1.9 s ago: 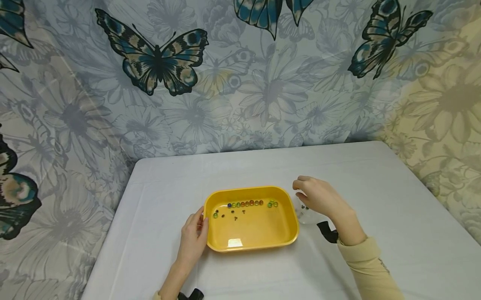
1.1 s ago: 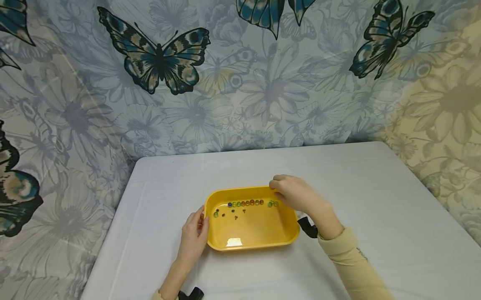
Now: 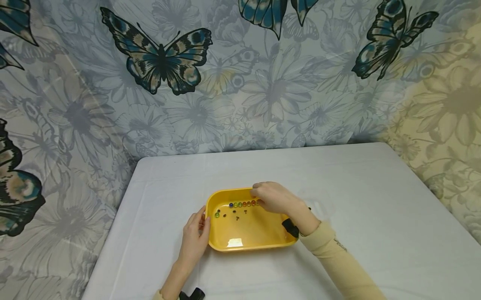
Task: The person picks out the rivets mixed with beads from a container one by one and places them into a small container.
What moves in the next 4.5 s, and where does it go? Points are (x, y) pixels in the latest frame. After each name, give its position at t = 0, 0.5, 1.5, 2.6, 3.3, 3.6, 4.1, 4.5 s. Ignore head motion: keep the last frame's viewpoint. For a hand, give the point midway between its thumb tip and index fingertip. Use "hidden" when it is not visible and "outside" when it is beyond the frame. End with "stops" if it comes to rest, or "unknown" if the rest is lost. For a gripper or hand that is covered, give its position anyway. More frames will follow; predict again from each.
right hand: (262, 202) (256, 205) (251, 209) (250, 212) stops

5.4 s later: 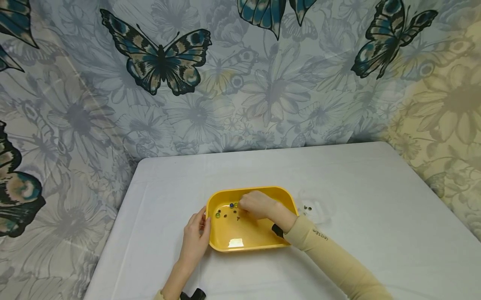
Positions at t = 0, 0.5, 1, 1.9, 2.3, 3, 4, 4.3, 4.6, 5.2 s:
right hand: (251, 211) (251, 210) (253, 208) (271, 198) (278, 196) (291, 195) (309, 196) (311, 197) (315, 199) (319, 201)

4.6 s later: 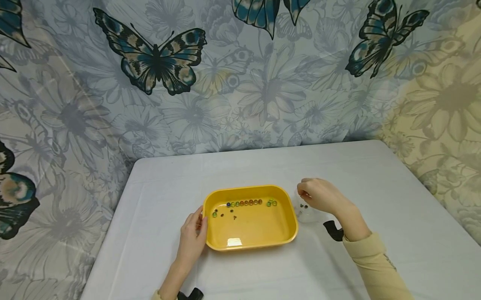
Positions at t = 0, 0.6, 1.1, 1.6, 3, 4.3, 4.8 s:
right hand: (311, 197) (314, 200) (313, 198) (307, 197) (276, 199) (252, 205) (247, 208)

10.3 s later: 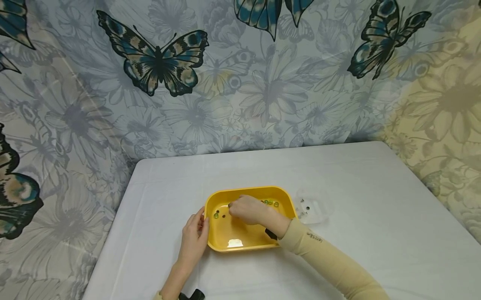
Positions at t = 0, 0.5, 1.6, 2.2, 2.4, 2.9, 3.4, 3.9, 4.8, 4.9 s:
right hand: (243, 216) (245, 215) (253, 210) (263, 206) (267, 204) (277, 198) (288, 194) (296, 196) (307, 199) (308, 200)

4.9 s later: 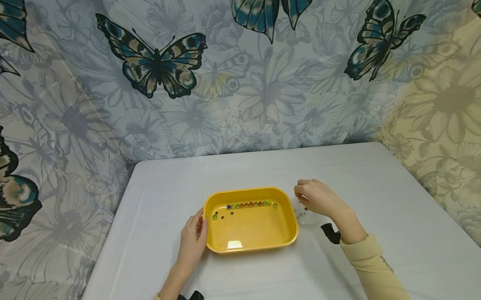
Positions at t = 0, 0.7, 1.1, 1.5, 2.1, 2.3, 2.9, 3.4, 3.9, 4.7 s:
right hand: (306, 200) (314, 202) (314, 202) (312, 201) (304, 198) (300, 198) (289, 200) (283, 201) (277, 202) (263, 205)

